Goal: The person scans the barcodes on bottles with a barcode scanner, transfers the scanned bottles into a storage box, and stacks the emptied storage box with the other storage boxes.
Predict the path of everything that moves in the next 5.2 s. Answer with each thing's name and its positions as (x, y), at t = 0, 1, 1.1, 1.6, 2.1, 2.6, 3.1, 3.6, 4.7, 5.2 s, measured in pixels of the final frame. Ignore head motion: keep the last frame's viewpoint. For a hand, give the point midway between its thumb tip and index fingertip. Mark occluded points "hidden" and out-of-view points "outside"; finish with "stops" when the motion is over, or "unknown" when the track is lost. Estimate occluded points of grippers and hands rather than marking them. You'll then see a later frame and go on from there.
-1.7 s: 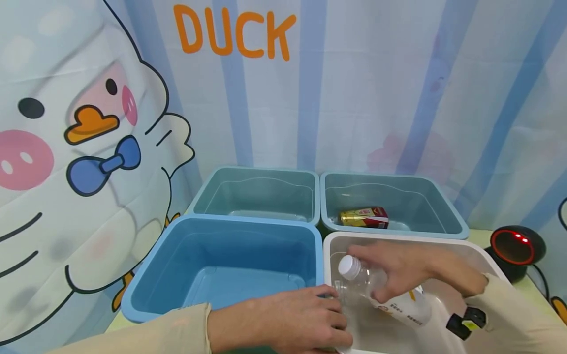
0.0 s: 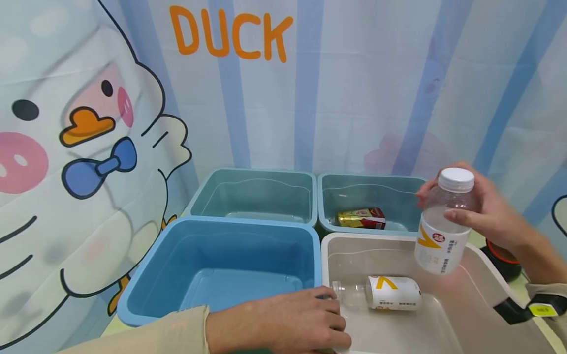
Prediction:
clear bottle with white and yellow label: (444, 223) (475, 207) (479, 205) (498, 200) (511, 198) (515, 208) (511, 223) (509, 233) (514, 236) (505, 213)
right hand: (423, 195) (453, 178) (454, 177) (472, 171) (488, 169) (498, 179) (495, 192) (490, 202) (488, 201) (477, 184)

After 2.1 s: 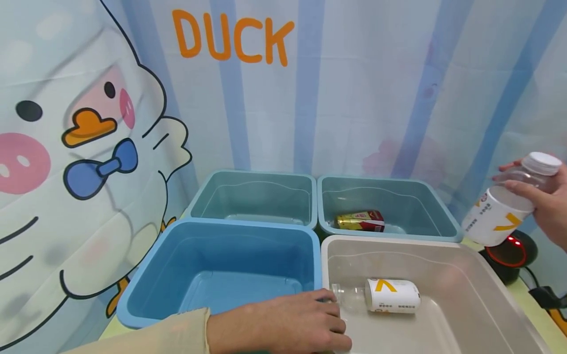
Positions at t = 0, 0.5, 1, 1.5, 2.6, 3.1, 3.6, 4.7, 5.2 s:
clear bottle with white and yellow label: (508, 202) (512, 211) (508, 225) (506, 235) (511, 239) (503, 216) (488, 195) (393, 185) (345, 189)
right hand: (486, 172) (495, 183) (492, 195) (487, 205) (485, 204) (475, 187) (464, 168) (360, 172) (315, 183)

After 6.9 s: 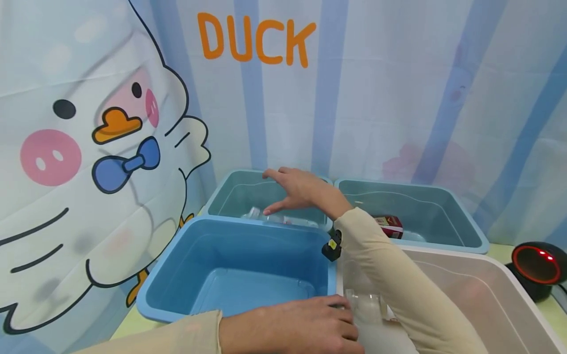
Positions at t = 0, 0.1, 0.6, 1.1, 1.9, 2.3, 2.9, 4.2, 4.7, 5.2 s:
clear bottle with white and yellow label: (379, 307) (379, 307) (379, 307) (379, 307) (379, 307) (379, 307) (379, 307) (402, 314) (405, 304) (411, 276)
right hand: (264, 194) (265, 194) (276, 196) (296, 213) (343, 259) (356, 285) (360, 299) (364, 308) (363, 292) (369, 263)

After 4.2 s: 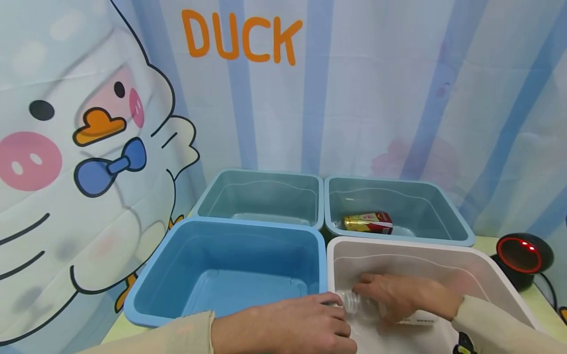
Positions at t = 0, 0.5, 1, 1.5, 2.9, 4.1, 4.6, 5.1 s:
clear bottle with white and yellow label: (390, 306) (391, 295) (395, 267) (416, 233) (506, 185) (529, 216) (527, 232) (526, 248)
right hand: (356, 302) (355, 287) (359, 258) (382, 219) (485, 152) (510, 181) (511, 197) (508, 211)

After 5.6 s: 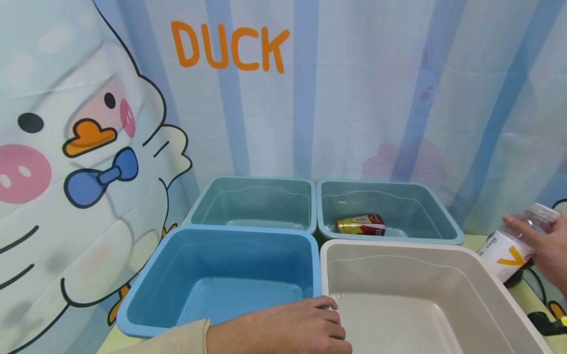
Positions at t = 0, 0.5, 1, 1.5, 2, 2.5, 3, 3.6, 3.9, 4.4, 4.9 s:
clear bottle with white and yellow label: (515, 245) (515, 234) (505, 212) (472, 187) (423, 177) (376, 176) (322, 176) (281, 190) (273, 195) (272, 211) (252, 222)
right hand: (495, 210) (493, 200) (479, 181) (446, 159) (400, 154) (344, 157) (288, 174) (249, 195) (242, 199) (241, 201) (250, 194)

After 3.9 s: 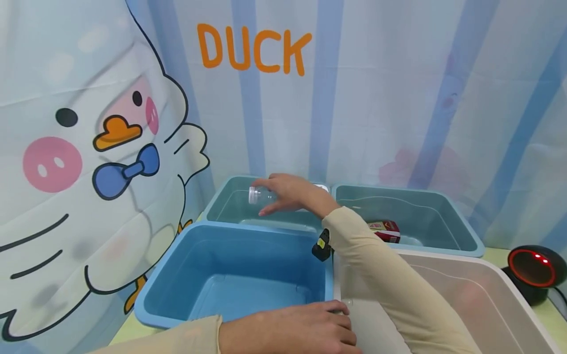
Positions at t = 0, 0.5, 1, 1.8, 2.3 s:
clear bottle with white and yellow label: (288, 197) (286, 213) (266, 222) stops
right hand: (257, 199) (255, 201) (265, 195) (318, 190) (377, 197)

